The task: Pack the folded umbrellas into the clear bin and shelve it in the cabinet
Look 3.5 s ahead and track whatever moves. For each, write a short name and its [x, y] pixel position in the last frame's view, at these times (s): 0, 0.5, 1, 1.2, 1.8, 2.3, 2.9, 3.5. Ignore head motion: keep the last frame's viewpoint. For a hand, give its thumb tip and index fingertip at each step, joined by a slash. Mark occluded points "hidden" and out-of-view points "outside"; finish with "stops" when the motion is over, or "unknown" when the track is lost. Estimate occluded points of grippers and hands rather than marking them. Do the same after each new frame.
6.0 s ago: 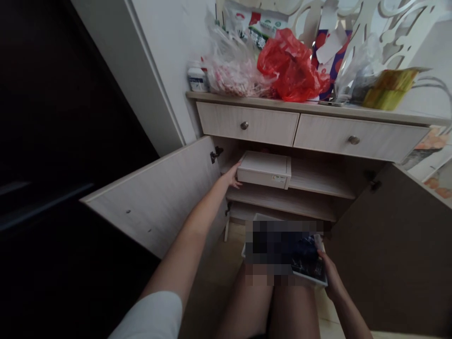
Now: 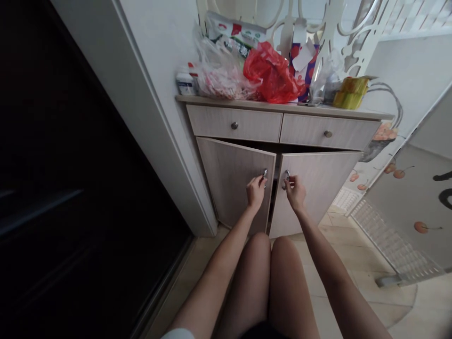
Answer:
left hand: [265, 179]/[266, 177] [270, 170]/[270, 168] [270, 167]/[271, 165] [270, 167]/[272, 165] [266, 187]/[263, 178] [262, 191]/[260, 178] [266, 177]/[265, 173] [263, 182]/[264, 182]
right hand: [287, 177]/[288, 180] [282, 167]/[282, 170] unknown

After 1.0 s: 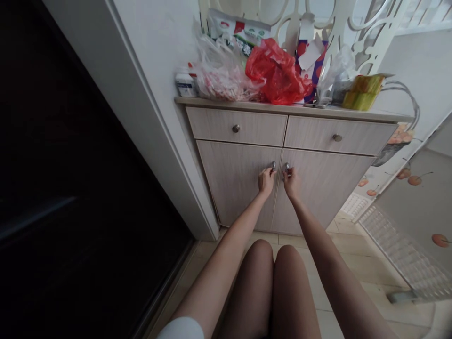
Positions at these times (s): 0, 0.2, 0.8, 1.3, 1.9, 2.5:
left hand: [274, 173]/[274, 170] [274, 173]/[275, 170] [269, 194]/[266, 184] [265, 200]/[263, 185] [270, 183]/[269, 179] [266, 189]/[267, 189]

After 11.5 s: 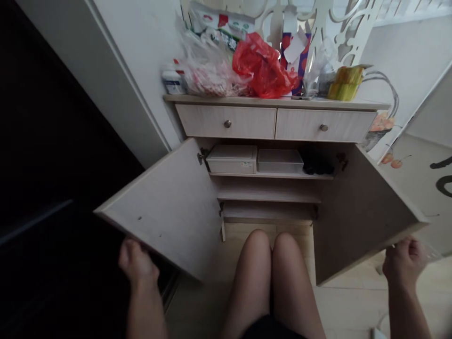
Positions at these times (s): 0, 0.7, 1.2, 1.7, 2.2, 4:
left cabinet door: [169, 207] [235, 184] [235, 179] [235, 176] [235, 176] [158, 205]
right cabinet door: hidden [312, 189] [309, 180] [311, 177] [311, 177] [378, 208]
left hand: [140, 235]/[142, 237] [259, 188]/[258, 189] [266, 174]/[266, 175] [267, 169]/[267, 171] [267, 168]/[267, 170] [266, 156]/[267, 169]

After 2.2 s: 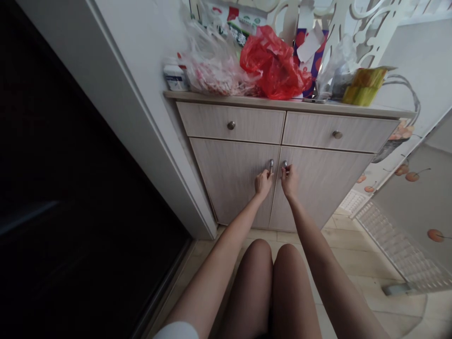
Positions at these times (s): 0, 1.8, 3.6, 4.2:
left cabinet door: [237, 181] [153, 212] stops
right cabinet door: [320, 188] [398, 233] stops
left hand: [271, 175]/[271, 176] [271, 162]/[272, 176] [155, 227]/[151, 220] [267, 170]/[269, 173]

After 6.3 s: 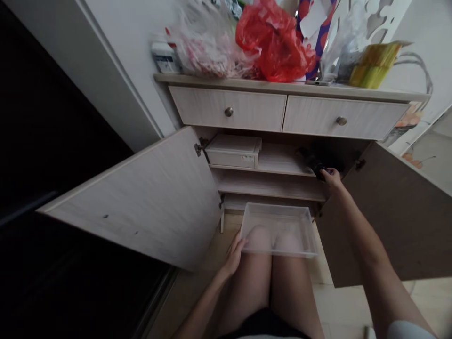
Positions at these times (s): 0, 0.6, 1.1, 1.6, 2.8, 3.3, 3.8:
dark plaid folded umbrella: [312, 163] [278, 223] [275, 217] stops
navy folded umbrella: hidden [325, 160] [325, 160] hidden [270, 228] [276, 229] [276, 229]
black folded umbrella: hidden [334, 161] [334, 161] [334, 161] [334, 161] [328, 154] [326, 161]
right hand: [318, 169]/[322, 167] [300, 231]/[297, 223] [300, 204]/[296, 197] unknown

